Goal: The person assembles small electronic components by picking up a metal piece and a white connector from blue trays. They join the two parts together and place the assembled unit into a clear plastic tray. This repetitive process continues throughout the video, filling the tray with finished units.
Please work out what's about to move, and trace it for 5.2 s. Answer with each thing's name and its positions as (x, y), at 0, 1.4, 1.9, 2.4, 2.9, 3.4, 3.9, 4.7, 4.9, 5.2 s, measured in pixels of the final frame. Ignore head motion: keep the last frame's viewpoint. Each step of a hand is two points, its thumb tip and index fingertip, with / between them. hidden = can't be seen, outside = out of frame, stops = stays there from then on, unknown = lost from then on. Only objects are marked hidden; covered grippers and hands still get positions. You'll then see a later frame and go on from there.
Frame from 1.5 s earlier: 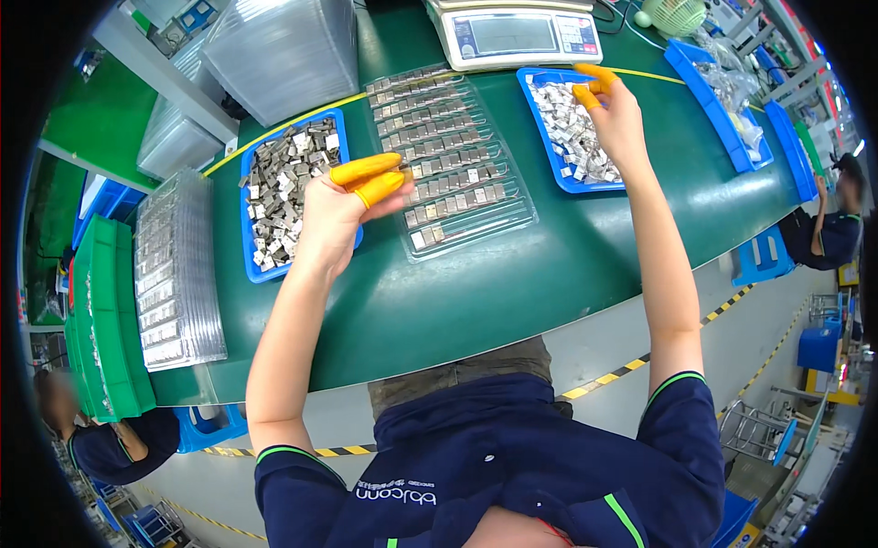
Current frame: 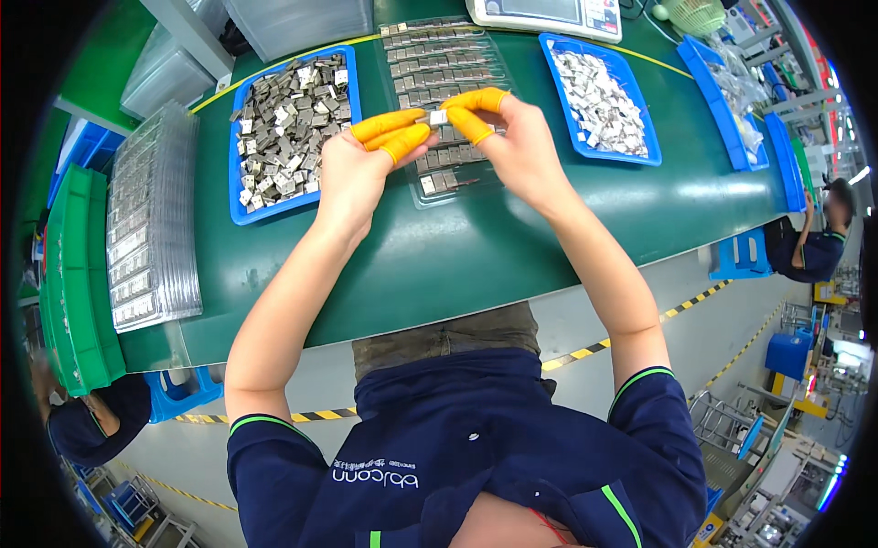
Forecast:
small metal shell: (424, 119) (447, 143) (460, 180) stops
white connector: (439, 118) (456, 144) hidden hidden hidden hidden hidden hidden hidden hidden
small metal shell: hidden hidden hidden hidden hidden (382, 150) (412, 161) (415, 160) (415, 159) (423, 173)
white connector: hidden hidden hidden hidden (604, 99) (591, 65) (431, 144) (428, 149) (427, 148) (439, 165)
left hand: (411, 136)/(418, 114) (438, 153)/(437, 130) (387, 183)/(391, 162) (294, 134)/(289, 115) (314, 125)/(311, 111) (381, 150)/(384, 129) (411, 162)/(407, 145) (410, 164)/(407, 144) (408, 162)/(406, 143) (416, 177)/(417, 155)
right hand: (458, 118)/(455, 103) (472, 150)/(468, 133) (480, 188)/(476, 179) (603, 111)/(613, 95) (606, 103)/(615, 96) (588, 75)/(594, 62) (444, 154)/(440, 140) (442, 154)/(447, 136) (440, 162)/(439, 145) (452, 169)/(440, 154)

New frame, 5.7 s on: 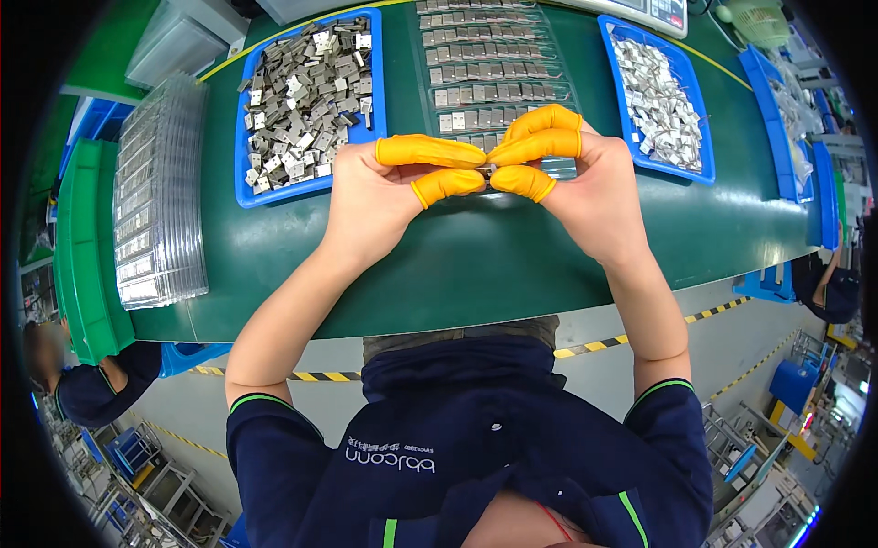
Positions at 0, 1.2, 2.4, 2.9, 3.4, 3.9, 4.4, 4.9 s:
small metal shell: (483, 171) (477, 161) (507, 170) stops
small metal shell: hidden hidden hidden hidden (346, 104) (350, 64) (424, 129) (430, 143)
white connector: hidden hidden hidden hidden hidden (606, 79) (446, 124) (447, 133)
left hand: (468, 172)/(472, 151) (473, 176)/(484, 190) (324, 134)/(318, 108) (334, 122)/(333, 107) (338, 115)/(337, 92) (322, 77)/(330, 62) (415, 152)/(419, 122) (426, 167)/(432, 132)
right hand: (498, 182)/(498, 156) (519, 187)/(518, 160) (653, 122)/(663, 97) (666, 101)/(673, 93) (668, 95)/(670, 80) (623, 93)/(625, 70) (474, 133)/(466, 104) (466, 149)/(467, 123)

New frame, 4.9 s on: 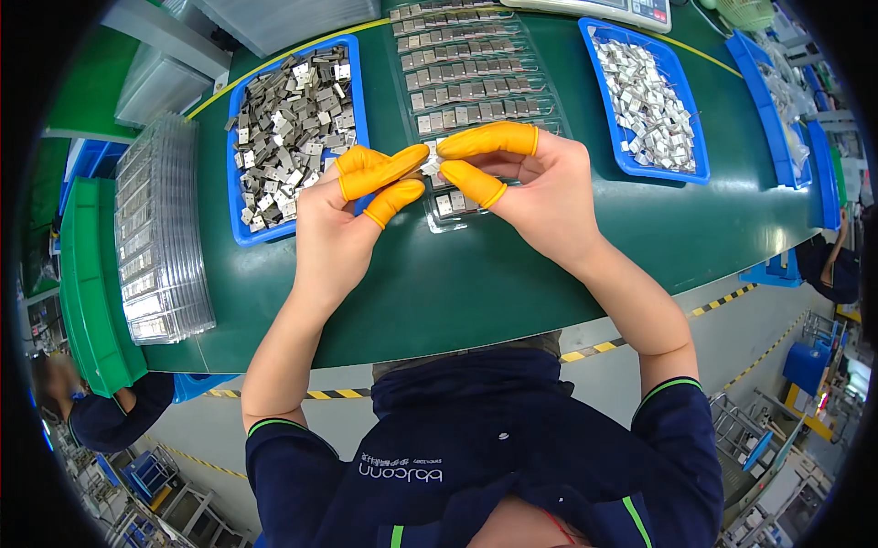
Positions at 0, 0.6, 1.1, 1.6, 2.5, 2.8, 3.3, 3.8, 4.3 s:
small metal shell: (416, 173) (434, 204) (488, 167) (508, 188) stops
white connector: (431, 163) (451, 207) (499, 166) hidden hidden hidden hidden hidden hidden
small metal shell: hidden hidden hidden hidden hidden (320, 118) (362, 140) (372, 143) (361, 143)
left hand: (414, 198)/(417, 162) (421, 218)/(421, 187) (413, 171)/(413, 141) (376, 162)/(380, 136) (324, 143)/(313, 130) (322, 133)/(317, 116) (351, 156)/(346, 128) stops
right hand: (450, 178)/(449, 151) (458, 212)/(441, 193) (515, 180)/(516, 160) (533, 206)/(526, 193) (649, 111)/(660, 108) (650, 107)/(664, 101) (665, 93)/(674, 94) (664, 100)/(666, 88) (668, 112)/(669, 100)

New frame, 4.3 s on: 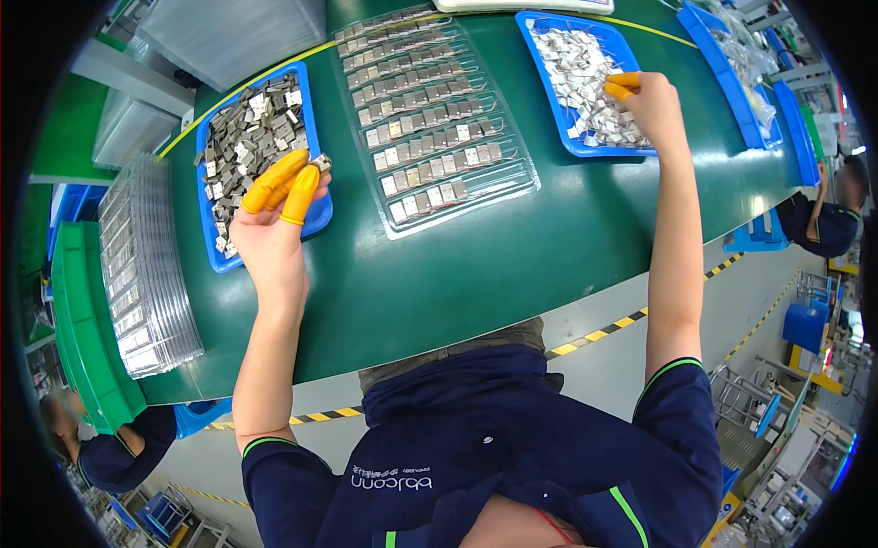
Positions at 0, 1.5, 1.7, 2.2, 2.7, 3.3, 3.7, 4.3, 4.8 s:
small metal shell: (321, 163) (431, 245) (441, 268) (450, 261) (475, 182) stops
white connector: hidden (444, 249) (451, 269) hidden hidden hidden hidden hidden hidden
left hand: (311, 178)/(306, 154) (412, 258)/(417, 230) (421, 277)/(429, 251) (437, 284)/(437, 259) (388, 301)/(404, 283) (284, 179)/(265, 165) (276, 179)/(259, 167) (277, 182)/(266, 161) (309, 179)/(309, 156)
right hand: (619, 92)/(619, 80) (450, 254)/(439, 222) (452, 276)/(436, 243) (471, 260)/(466, 240) (492, 193)/(491, 177) (595, 101)/(605, 84) (605, 85)/(613, 66) (605, 85)/(609, 75) (586, 90)/(587, 65)

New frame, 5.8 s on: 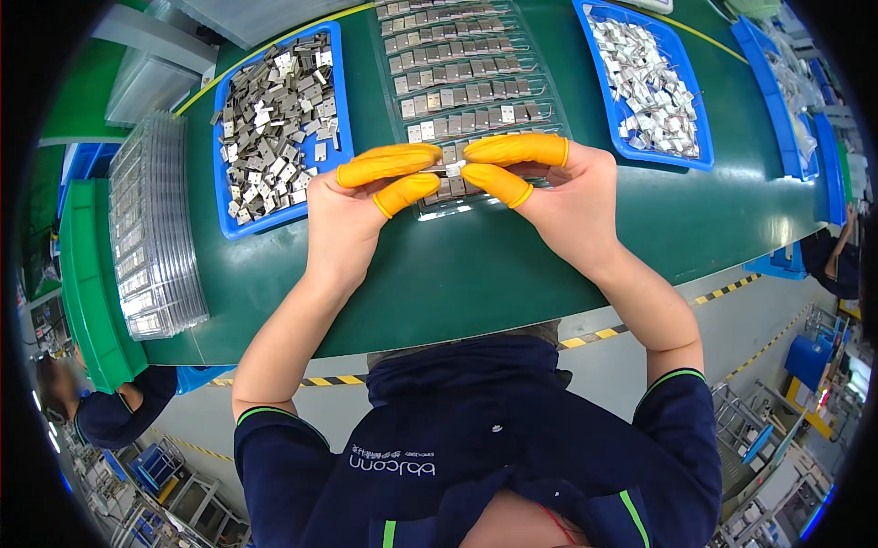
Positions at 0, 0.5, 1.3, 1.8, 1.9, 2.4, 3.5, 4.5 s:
small metal shell: (438, 169) (446, 198) (525, 164) stops
white connector: (456, 169) (465, 206) hidden hidden hidden hidden hidden hidden
small metal shell: hidden hidden hidden hidden hidden hidden (304, 112) (448, 158)
white connector: hidden hidden hidden hidden hidden hidden (653, 75) (468, 143)
left hand: (425, 181)/(425, 155) (431, 211)/(434, 187) (404, 191)/(410, 160) (301, 175)/(298, 144) (282, 171)/(276, 142) (276, 158)/(261, 150) (276, 131)/(298, 106) (441, 185)/(440, 154)
right hand: (479, 175)/(476, 149) (471, 217)/(463, 180) (550, 177)/(551, 162) (615, 132)/(621, 110) (636, 118)/(646, 96) (651, 100)/(661, 86) (659, 82)/(665, 66) (496, 144)/(494, 125)

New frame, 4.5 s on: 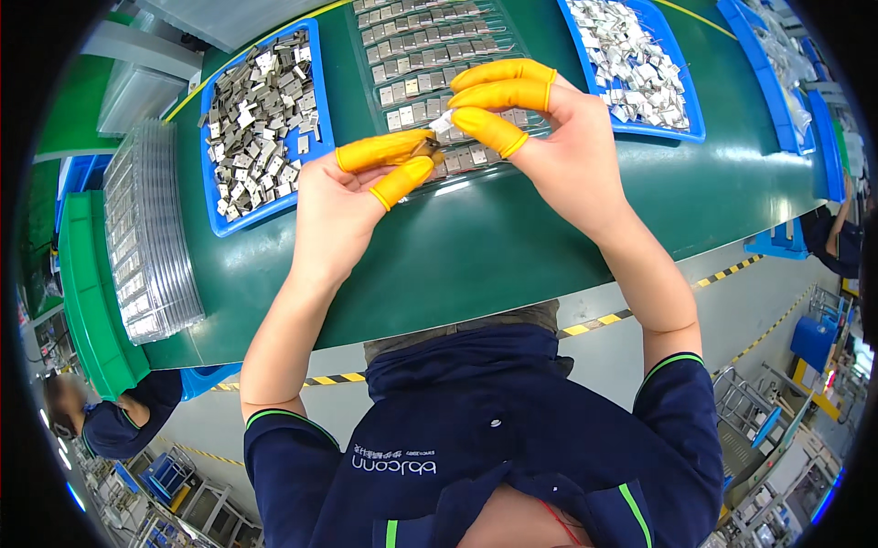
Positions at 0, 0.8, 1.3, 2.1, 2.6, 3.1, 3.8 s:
small metal shell: (429, 142) (449, 199) (507, 151) (515, 145) stops
white connector: (443, 123) (468, 199) hidden hidden hidden hidden hidden
left hand: (420, 168)/(419, 138) (436, 212)/(436, 183) (452, 199)/(449, 153) (289, 187)/(289, 160) (257, 162)/(248, 140) (259, 147)/(246, 143) (325, 126)/(321, 100)
right hand: (471, 123)/(468, 104) (474, 202)/(461, 174) (531, 168)/(532, 149) (579, 117)/(583, 98) (628, 77)/(636, 73) (642, 74)/(650, 68) (575, 73)/(576, 45)

